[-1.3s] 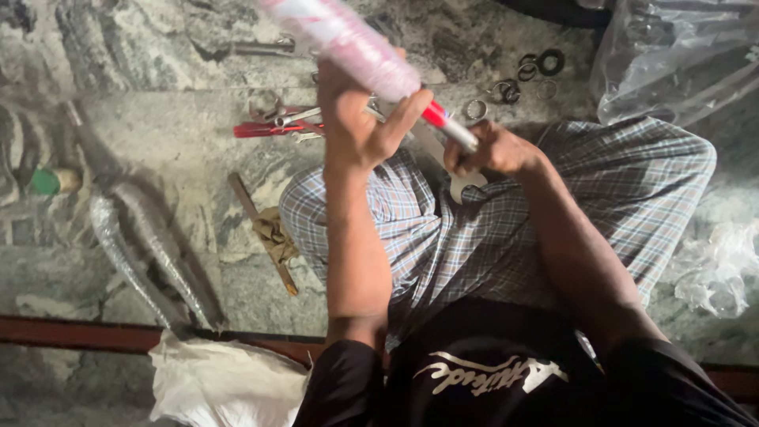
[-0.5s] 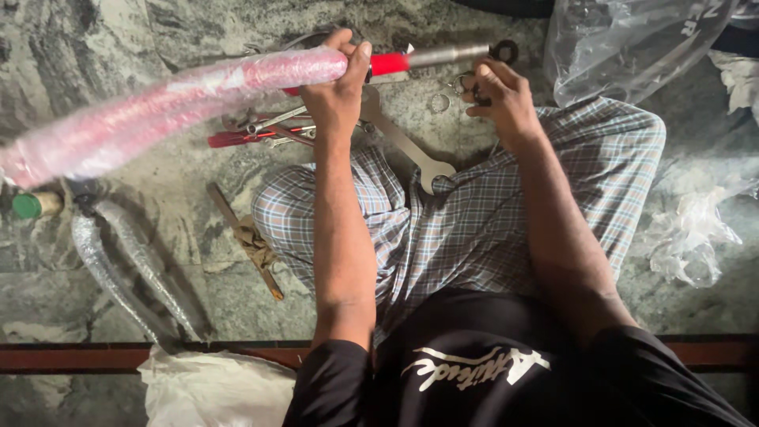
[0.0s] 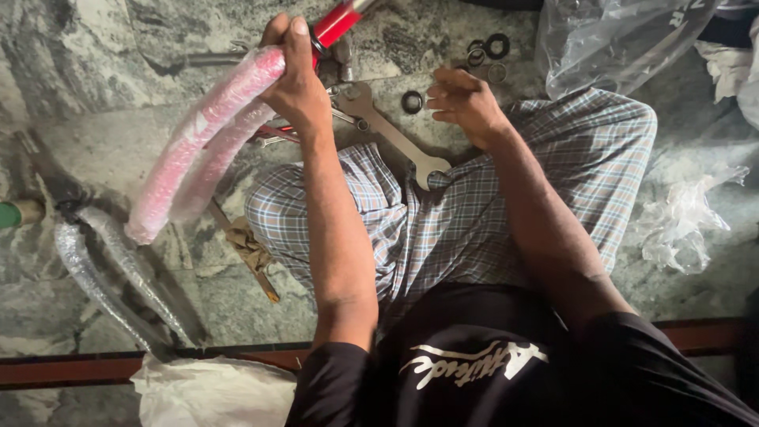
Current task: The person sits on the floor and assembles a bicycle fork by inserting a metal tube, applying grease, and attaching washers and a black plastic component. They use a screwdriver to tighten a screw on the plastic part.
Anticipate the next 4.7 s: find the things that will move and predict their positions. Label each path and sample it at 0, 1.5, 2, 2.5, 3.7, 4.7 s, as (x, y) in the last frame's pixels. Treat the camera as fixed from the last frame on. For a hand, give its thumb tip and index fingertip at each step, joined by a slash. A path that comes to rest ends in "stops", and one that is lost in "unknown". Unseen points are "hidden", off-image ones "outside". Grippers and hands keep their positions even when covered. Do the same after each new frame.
red bicycle fork with bubble-wrapped blades: (251, 85) (260, 82) (254, 82) (263, 81) (270, 77) (315, 66)
silver ball-bearing ring: hidden hidden hidden (426, 91) (452, 56) (438, 37)
left hand: (298, 31)/(283, 22) (306, 27)/(307, 23) (301, 25)/(301, 22) (310, 27)/(311, 21) (314, 30)/(315, 21) (369, 42)/(360, 26)
right hand: (443, 97)/(437, 76) (462, 79)/(460, 74) (435, 83)/(428, 67) (426, 87)/(427, 85) (457, 74)/(494, 24) (439, 59)/(460, 3)

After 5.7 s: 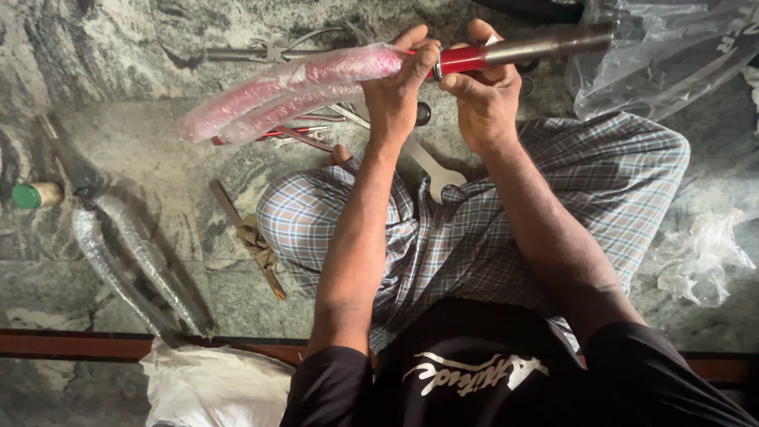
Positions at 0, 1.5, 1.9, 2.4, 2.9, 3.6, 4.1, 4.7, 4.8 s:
red bicycle fork with bubble-wrapped blades: (362, 69) (361, 74) (362, 85) (359, 105) (361, 98) (324, 94) (326, 96) (312, 107) (309, 93)
silver ball-bearing ring: (438, 63) (428, 82) (439, 76) (468, 91) (473, 90) (390, 52) (393, 50) (380, 57) (380, 42)
small sticker marked 26: (491, 40) (482, 81) (515, 78) (533, 102) (523, 88) (522, 92) (484, 115) (448, 136) (454, 121)
left hand: (431, 54)/(423, 32) (427, 83)/(420, 43) (446, 95)/(421, 34) (479, 110)/(453, 52) (481, 111)/(455, 54) (404, 76)/(359, 22) (409, 69)/(356, 17) (396, 65)/(358, 29) (397, 63)/(373, 39)
right hand: (449, 79)/(475, 27) (508, 70)/(504, 83) (508, 130)/(497, 126) (537, 79)/(535, 61) (541, 69)/(540, 67) (562, 66)/(538, 74) (453, 139)/(444, 127) (463, 148)/(453, 122) (464, 148)/(451, 119)

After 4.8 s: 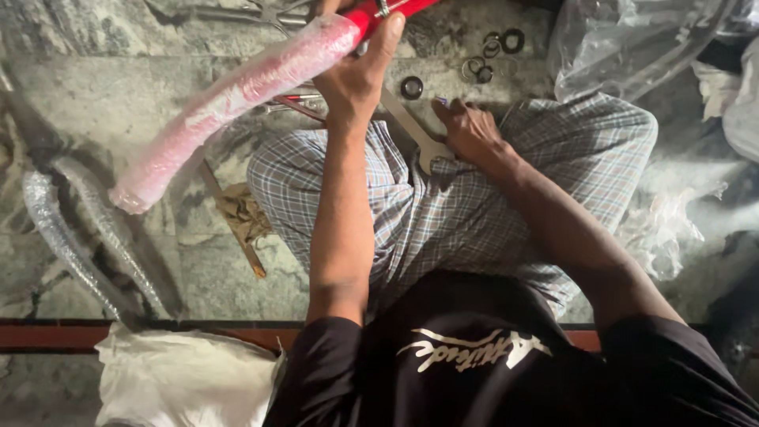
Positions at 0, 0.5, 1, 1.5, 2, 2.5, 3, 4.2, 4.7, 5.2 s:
red bicycle fork with bubble-wrapped blades: (306, 55) (281, 69) (287, 74) (373, 60) (289, 132) (213, 180) (76, 249) (132, 200) (216, 58) (247, 44)
silver ball-bearing ring: (382, 7) (351, 13) (352, 21) (450, 39) (354, 118) hidden hidden hidden hidden (303, 67)
small sticker marked 26: (441, 103) (412, 118) stops
left hand: (398, 29)/(375, 4) (369, 22)/outside (369, 37)/outside (439, 88)/(400, 47) (366, 127)/(354, 75) (232, 141)/(222, 136) (50, 196)/(37, 198) (163, 158)/(149, 140) (297, 69)/(295, 79) (222, 91)/(211, 65)
right hand: (445, 135)/(433, 106) (448, 134)/(447, 125) outside outside/(549, 14) (512, 46)/(447, 66) (320, 52)/(299, 43) (362, 85)/(364, 88) (408, 53)/(409, 51) (339, 97)/(341, 74) (343, 102)/(351, 74)

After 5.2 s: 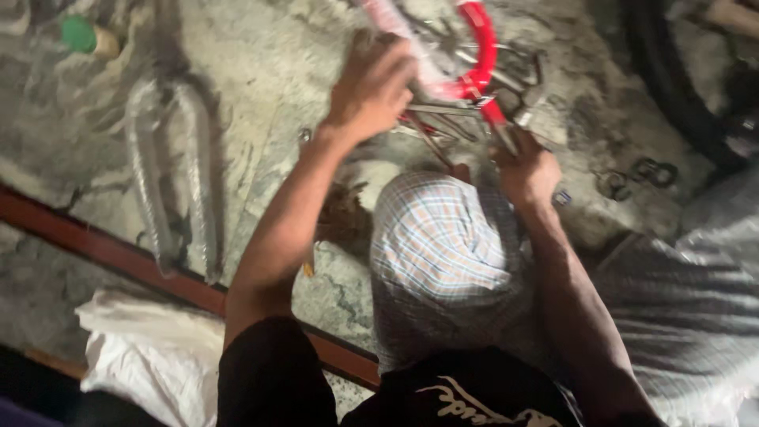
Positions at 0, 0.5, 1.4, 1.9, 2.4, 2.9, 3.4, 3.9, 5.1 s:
red bicycle fork with bubble-wrapped blades: (448, 57) (460, 23) (448, 10) (470, 20) (470, 20) (470, 20) (470, 20) (455, 30) (450, 17)
small grease jar: (101, 42) (86, 6) outside (396, 65) (638, 186) (591, 191) (590, 189) (597, 168) (573, 151)
green jar lid: (78, 33) outside outside (686, 147) (694, 207) (628, 212) (620, 211) (621, 181) (556, 211)
silver ball-bearing ring: (483, 102) (485, 71) (487, 58) (490, 73) (490, 73) (490, 73) (490, 73) (476, 75) (474, 50)
left hand: (398, 83)/(407, 58) outside outside (609, 177)/(686, 142) (599, 155)/(601, 148) (574, 140)/(560, 169) (581, 139)/(562, 157) (504, 94)/(494, 109) (502, 89)/(512, 98)
right hand: (492, 147)/(512, 126) (494, 127)/(510, 115) (513, 107)/(531, 86) (597, 173)/(622, 141) (606, 183)/(598, 172) (553, 213)/(593, 179) (560, 206)/(597, 180) (570, 171)/(598, 145) (564, 176)/(592, 142)

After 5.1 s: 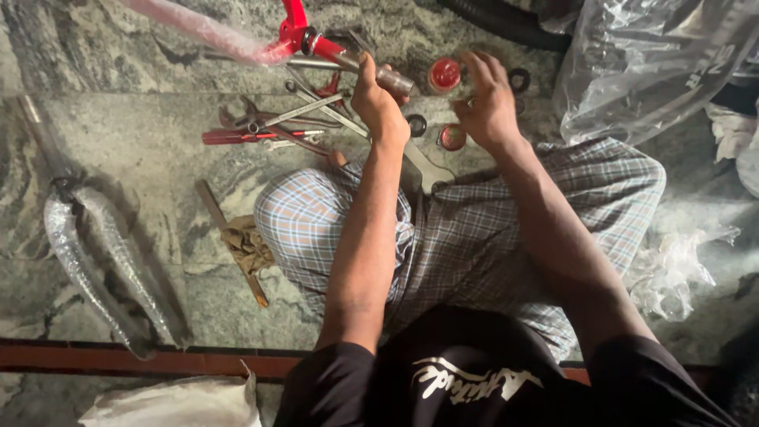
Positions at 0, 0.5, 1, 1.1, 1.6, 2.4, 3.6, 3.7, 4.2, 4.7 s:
silver ball-bearing ring: (310, 42) (310, 43) (322, 41) stops
left hand: (363, 60)/(380, 62) (355, 55)/(367, 56) (372, 52)/(380, 51) (373, 53)/(380, 52) (364, 52)/(371, 54) (373, 52)/(379, 55) (370, 47)/(381, 49) stops
right hand: (463, 106)/(465, 64) (456, 105)/(454, 69) (445, 105)/(440, 91) (445, 104)/(440, 90) (463, 118)/(440, 97) (455, 119)/(425, 91) (454, 107)/(428, 80) (450, 123)/(418, 93) (451, 120)/(428, 108) (451, 113)/(435, 86)

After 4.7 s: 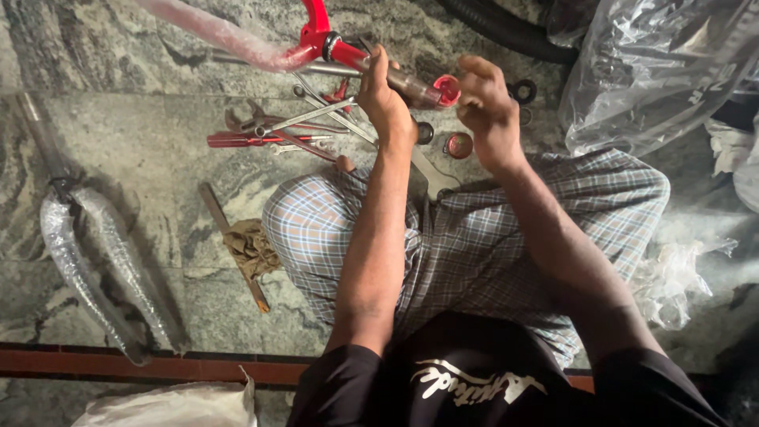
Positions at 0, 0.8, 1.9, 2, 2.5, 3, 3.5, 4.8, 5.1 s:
red bicycle fork with bubble-wrapped blades: (289, 30) (289, 25) (292, 28) (286, 28) (230, 37) (146, 145) (135, 159) (144, 91) (144, 91)
dark bicycle fork in silvery bubble wrap: (83, 232) (83, 232) (83, 232) (83, 232) (83, 232) (83, 232) (83, 232) (81, 198) (71, 142)
left hand: (375, 52)/(386, 52) (376, 54)/(384, 51) (382, 55)/(388, 53) (376, 52)/(382, 52) (231, 17)/(250, 31) (169, 143)/(166, 153) (169, 169)/(165, 178) (103, 201)/(80, 208) (109, 155)/(71, 143)
right hand: (457, 119)/(443, 91) (445, 137)/(452, 89) (463, 108)/(456, 94) (470, 112)/(460, 94) (488, 107)/(484, 94) (482, 88)/(480, 79) (474, 99)/(474, 82) (493, 96)/(497, 66) (507, 92)/(515, 57)

